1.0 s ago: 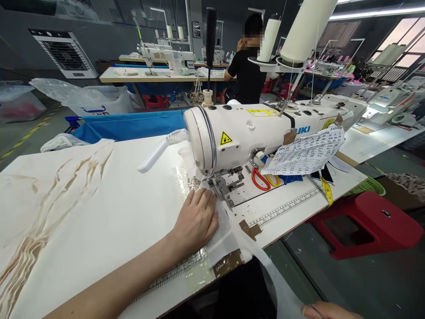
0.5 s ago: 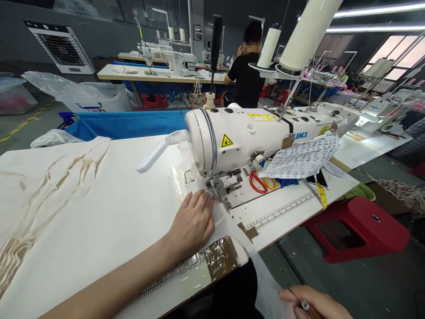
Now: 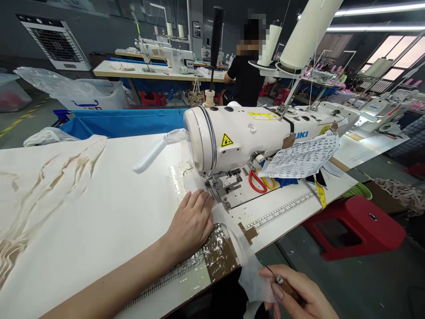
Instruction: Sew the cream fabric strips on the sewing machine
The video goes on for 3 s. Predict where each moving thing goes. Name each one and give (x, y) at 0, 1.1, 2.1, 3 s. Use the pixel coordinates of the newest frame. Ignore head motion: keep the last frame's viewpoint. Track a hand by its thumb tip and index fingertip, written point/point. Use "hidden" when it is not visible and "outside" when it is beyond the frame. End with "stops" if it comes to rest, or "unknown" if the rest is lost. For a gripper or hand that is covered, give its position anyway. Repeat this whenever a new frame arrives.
sheer cream fabric piece: (224, 222) (220, 233) (221, 230) (220, 235)
wooden-handled awl: (283, 284) (250, 270) (255, 253) (246, 260)
left hand: (211, 213)/(214, 198) (207, 209)/(210, 193) (215, 217)/(216, 202) (224, 233)/(233, 222)
right hand: (275, 280)/(256, 270) (242, 271)/(229, 267) (246, 257)/(238, 252) (242, 258)/(241, 262)

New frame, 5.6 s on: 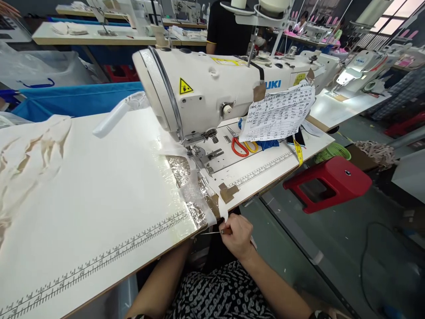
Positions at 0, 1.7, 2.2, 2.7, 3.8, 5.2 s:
wooden-handled awl: (222, 231) (245, 235) (215, 196) (244, 241) (231, 248) (213, 220)
white elastic tape: (223, 211) (223, 209) (218, 207) (209, 227) (184, 285) (212, 189)
right hand: (225, 218)/(225, 230) (235, 219)/(225, 214) (224, 195)/(208, 181) (232, 234)/(219, 232) (226, 246)/(228, 245) (214, 215)/(213, 221)

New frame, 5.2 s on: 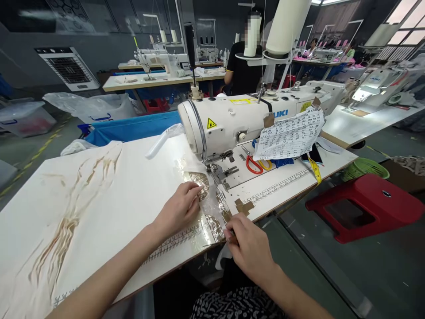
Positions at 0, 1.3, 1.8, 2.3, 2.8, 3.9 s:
sheer cream fabric piece: (209, 202) (212, 201) (200, 198) (204, 193) (200, 194) (207, 202)
wooden-handled awl: (229, 235) (241, 241) (209, 239) hidden hidden hidden
left hand: (199, 197)/(205, 190) (206, 186)/(212, 178) (206, 178)/(205, 180) (204, 179)/(206, 180) (203, 180)/(205, 179) (202, 182)/(210, 182)
right hand: (230, 229)/(229, 236) (237, 227)/(219, 223) (210, 239)/(200, 224) (224, 195)/(220, 187) (219, 198)/(215, 192) (226, 204)/(219, 196)

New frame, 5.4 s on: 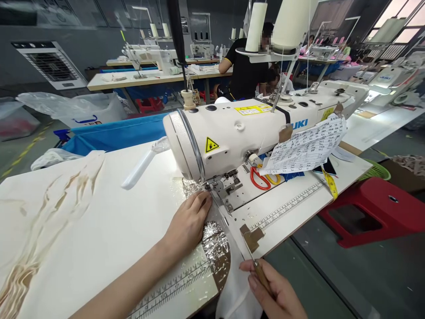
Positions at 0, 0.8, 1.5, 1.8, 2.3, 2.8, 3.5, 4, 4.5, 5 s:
sheer cream fabric piece: (231, 253) (229, 244) (223, 238) (220, 235) (199, 240) (207, 227) stops
wooden-handled awl: (258, 269) (244, 239) (234, 224) (231, 222) (191, 255) hidden hidden hidden hidden hidden
left hand: (200, 210)/(212, 198) (198, 206)/(211, 197) (202, 210)/(214, 205) (202, 209)/(211, 198) (203, 198)/(206, 205) (204, 193)/(203, 197) (204, 192)/(204, 197) (203, 193)/(204, 197) (200, 194)/(201, 197) (202, 198)/(202, 195)
right hand: (249, 273)/(240, 269) (244, 241)/(232, 234) (235, 228)/(224, 221) (233, 224)/(224, 222) (202, 260)/(183, 248) (226, 218)/(220, 209) (223, 217)/(218, 210) (222, 217)/(217, 207) (222, 217)/(217, 210) (221, 217)/(216, 206)

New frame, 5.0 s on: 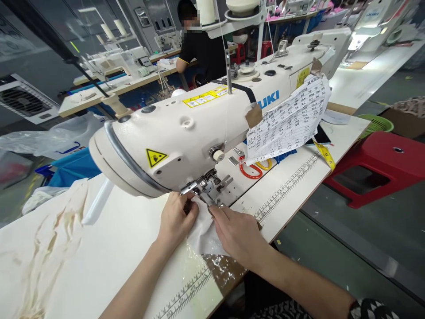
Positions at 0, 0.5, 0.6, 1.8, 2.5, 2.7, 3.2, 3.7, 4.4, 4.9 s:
sheer cream fabric piece: (203, 230) (199, 230) (199, 230) (220, 249) (222, 244) (223, 244) (217, 235) (207, 230) (208, 217) (192, 204)
wooden-handled awl: hidden hidden hidden (242, 251) (234, 235) (232, 234) (224, 228) (223, 228) (256, 221) (257, 221)
left hand: (194, 203)/(194, 199) (190, 202)/(190, 202) (190, 202)/(190, 202) (202, 220)/(208, 203) (206, 224)/(207, 203) (209, 226)/(208, 205) (208, 225)/(208, 205) (192, 214)/(201, 200) (210, 224)/(211, 205) (211, 228)/(212, 207)
right hand: (217, 218)/(211, 207) (217, 221)/(210, 211) (217, 222)/(210, 212) (256, 255)/(239, 248) (246, 241)/(234, 236) (244, 239)/(232, 233) (234, 234)/(224, 230) (226, 234)/(218, 231) (252, 224)/(247, 224) (252, 224)/(247, 224)

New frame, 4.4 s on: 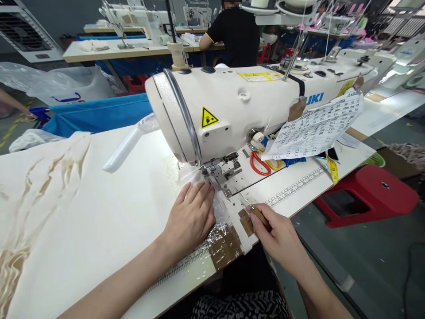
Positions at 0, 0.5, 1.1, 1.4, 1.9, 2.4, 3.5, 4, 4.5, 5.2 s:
sheer cream fabric piece: (211, 199) (198, 184) (189, 173) (186, 168) (185, 164) (178, 152) (183, 189) (176, 221) (187, 213) (178, 232)
wooden-handled awl: (256, 213) (257, 213) (261, 213) (254, 212) (243, 189) (237, 179) stops
left hand: (213, 206)/(215, 189) (213, 209)/(216, 191) (214, 205)/(215, 187) (212, 199)/(212, 183) (206, 187)/(208, 182) (185, 174)/(186, 178) (173, 176)/(166, 162) (168, 286)/(179, 251) (161, 204)/(157, 189) (158, 212)/(165, 193)
right hand: (255, 214)/(247, 214) (254, 213)/(247, 213) (256, 213)/(251, 206) (253, 214)/(246, 199) (243, 194)/(235, 188) (241, 186)/(234, 178) (238, 158)/(241, 150) (240, 155)/(243, 150) (235, 154)/(237, 151) (196, 276)/(196, 286)

